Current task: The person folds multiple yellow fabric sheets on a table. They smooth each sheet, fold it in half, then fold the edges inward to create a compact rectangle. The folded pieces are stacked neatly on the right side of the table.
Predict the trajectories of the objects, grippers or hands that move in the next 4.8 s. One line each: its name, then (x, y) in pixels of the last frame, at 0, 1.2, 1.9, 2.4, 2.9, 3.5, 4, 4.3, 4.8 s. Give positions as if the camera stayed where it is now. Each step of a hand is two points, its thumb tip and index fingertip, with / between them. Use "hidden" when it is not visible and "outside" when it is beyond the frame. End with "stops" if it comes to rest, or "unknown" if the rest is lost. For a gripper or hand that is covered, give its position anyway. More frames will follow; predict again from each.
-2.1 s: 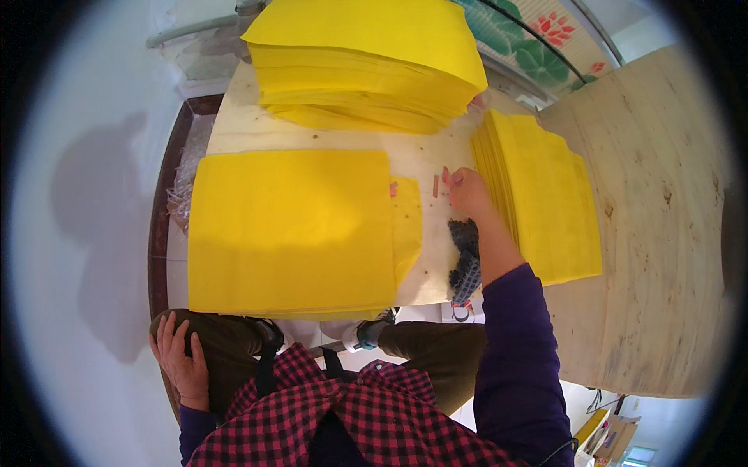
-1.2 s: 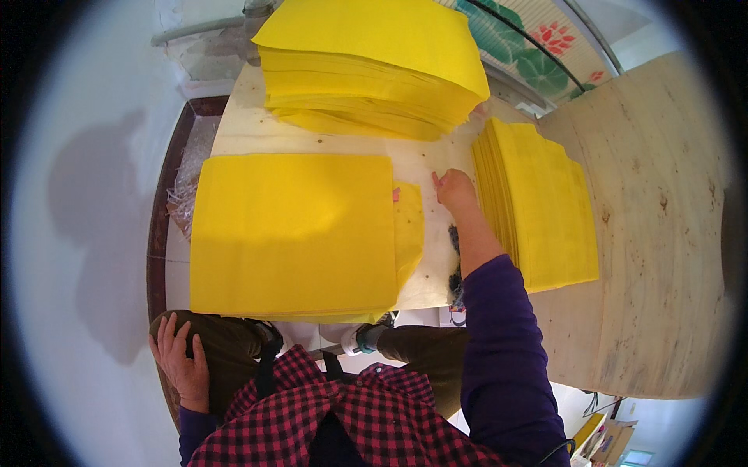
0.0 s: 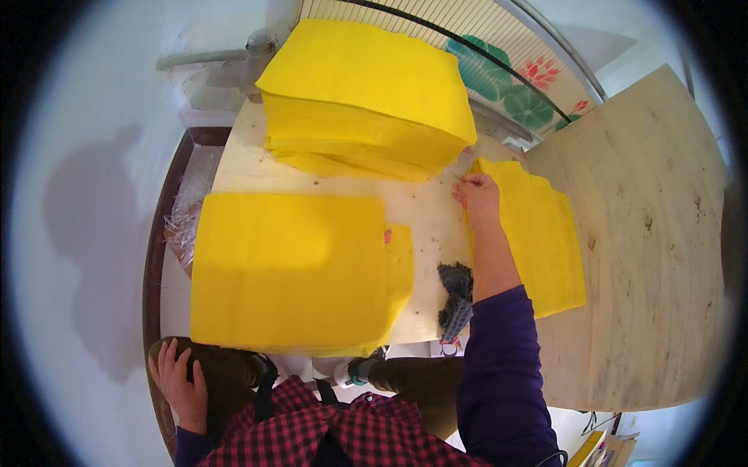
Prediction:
yellow fabric sheet: (290, 271) (290, 271) (290, 271) (290, 271) (288, 267) (288, 259) stops
left hand: (191, 363)/(184, 352) (187, 367)/(181, 352) (279, 297)/(278, 266) (282, 299)/(279, 266) (218, 300)/(220, 289) (227, 248)/(230, 235) (231, 244)/(235, 234) (211, 266)/(213, 258) (202, 189)/(220, 191)
right hand: (462, 182)/(465, 179) (447, 250)/(443, 248) (396, 277)/(394, 268) (384, 263)/(384, 253) (352, 303)/(350, 291) (354, 260)/(356, 246) (367, 264)/(369, 250) (365, 298)/(368, 278) (377, 295)/(392, 270)

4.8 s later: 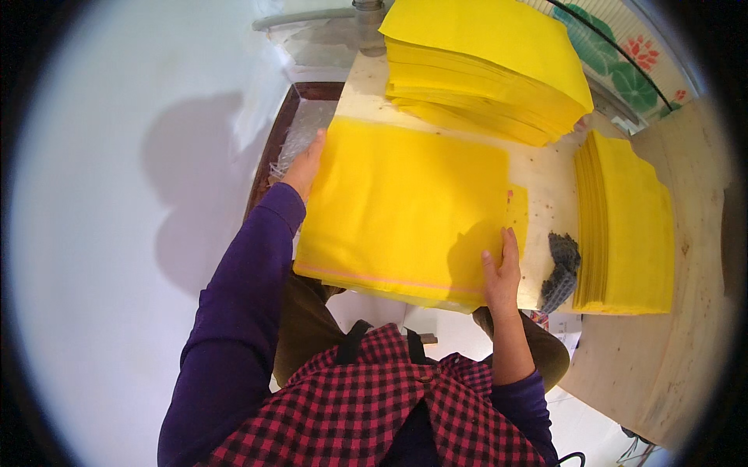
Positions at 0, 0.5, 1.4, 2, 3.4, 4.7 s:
left hand: (318, 132)/(335, 137) (323, 142)/(332, 140) (332, 209)/(332, 203) (342, 191)/(348, 182) (310, 239)/(318, 225) (306, 239)/(311, 232)
right hand: (487, 253)/(505, 231) (486, 257)/(503, 233) (482, 250)/(484, 233) (482, 219)/(483, 205) (515, 298)/(518, 283) (513, 264)/(516, 250)

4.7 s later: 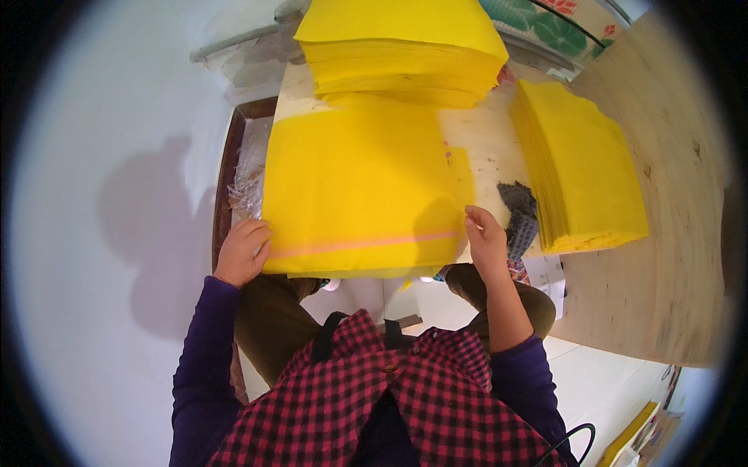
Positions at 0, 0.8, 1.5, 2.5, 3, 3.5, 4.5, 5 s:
single pink paper strip: hidden (441, 149) (439, 149) (438, 148) (429, 140) (401, 154) (399, 168) (466, 150)
left hand: (266, 241)/(269, 234) (398, 203)/(398, 173) (394, 205)/(395, 175) unknown
right hand: (468, 221)/(468, 209) (438, 189)/(439, 176) (445, 154)/(444, 152) (435, 146)/(439, 153) (427, 143)/(436, 148) (414, 153)/(418, 155) (412, 173)/(414, 173) (476, 159)/(474, 161)

